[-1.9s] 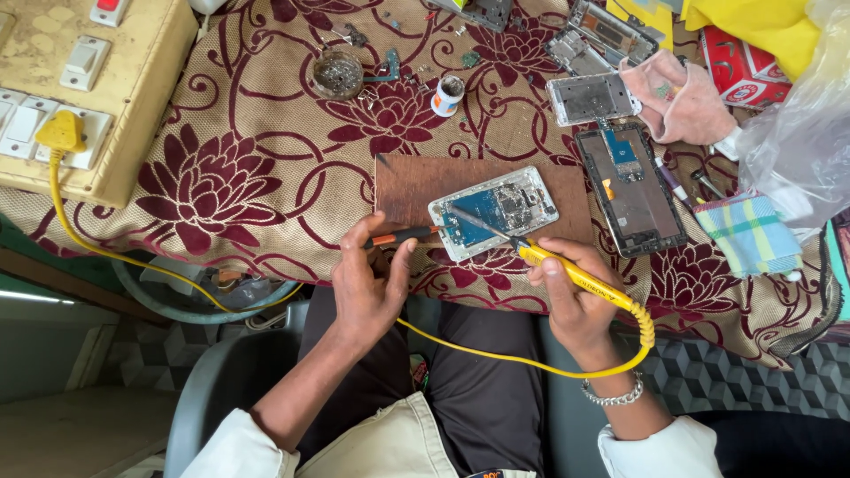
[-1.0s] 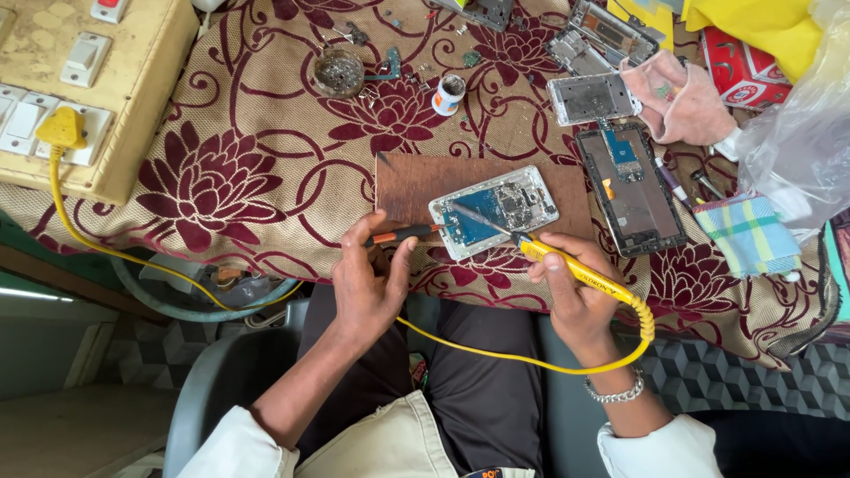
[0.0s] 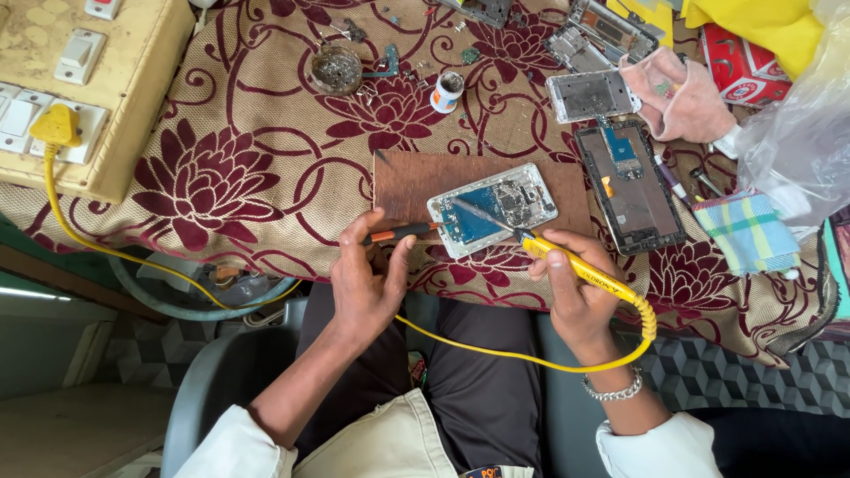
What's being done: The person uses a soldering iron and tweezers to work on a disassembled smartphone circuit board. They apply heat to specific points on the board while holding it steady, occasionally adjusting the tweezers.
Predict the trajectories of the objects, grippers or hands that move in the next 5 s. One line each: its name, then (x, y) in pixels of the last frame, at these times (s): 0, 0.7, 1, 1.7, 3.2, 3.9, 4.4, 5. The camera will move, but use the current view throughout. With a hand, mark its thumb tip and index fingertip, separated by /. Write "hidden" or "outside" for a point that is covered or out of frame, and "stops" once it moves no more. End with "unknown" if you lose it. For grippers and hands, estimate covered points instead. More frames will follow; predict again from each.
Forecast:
yellow soldering iron: (554, 254) (554, 250) (556, 249) (556, 250) (560, 252) (593, 244) (625, 221) (631, 221)
black and orange screwdriver: (401, 231) (403, 231) (403, 231) (402, 232) (402, 232) (392, 227) (385, 224) (370, 215)
left hand: (407, 239)/(376, 212) (408, 240)/(377, 210) (408, 241)/(376, 210) (408, 240)/(376, 210) (408, 241)/(377, 212) (398, 236)/(365, 206) (392, 234)/(355, 203) (378, 225)/(340, 191)
right hand: (556, 253)/(552, 236) (559, 250)/(553, 234) (563, 248)/(556, 233) (560, 251)/(554, 235) (570, 251)/(560, 235) (621, 232)/(594, 231) (652, 200)/(620, 212) (667, 200)/(626, 214)

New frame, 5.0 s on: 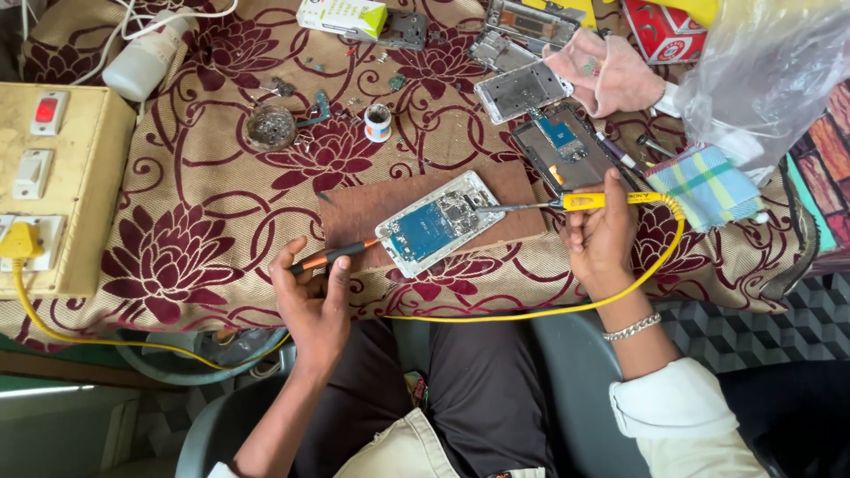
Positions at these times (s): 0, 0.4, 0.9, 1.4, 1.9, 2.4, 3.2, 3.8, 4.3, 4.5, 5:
yellow soldering iron: (591, 200) (587, 203) (582, 202) (578, 202) (561, 199) (569, 200) (570, 203) (570, 204) (569, 203) (567, 204) (562, 205)
left hand: (344, 261)/(301, 238) (347, 261)/(306, 240) (345, 260)/(307, 239) (341, 263)/(309, 243) (319, 264)/(293, 246) (327, 267)/(303, 248) (335, 266)/(311, 249) stops
right hand: (619, 173)/(585, 195) (613, 175)/(578, 196) (605, 177)/(572, 197) (596, 176)/(567, 197) (580, 173)/(554, 196) (587, 176)/(563, 198) (591, 176)/(565, 201) (594, 177)/(564, 201) (595, 175)/(563, 200) (592, 177)/(560, 200) (583, 178)/(555, 200)

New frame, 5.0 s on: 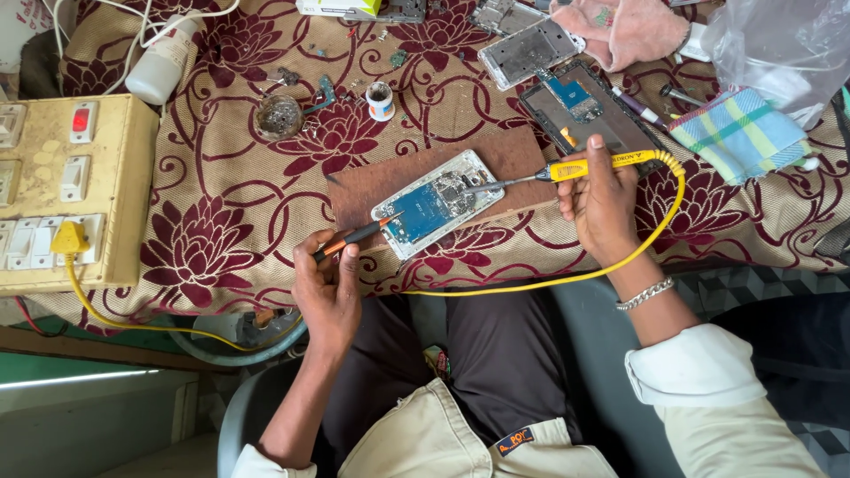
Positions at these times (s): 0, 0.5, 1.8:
black and orange screwdriver: (353, 238) (354, 238) (322, 211)
left hand: (352, 247)/(330, 234) (352, 248)/(333, 238) (326, 238)/(305, 212)

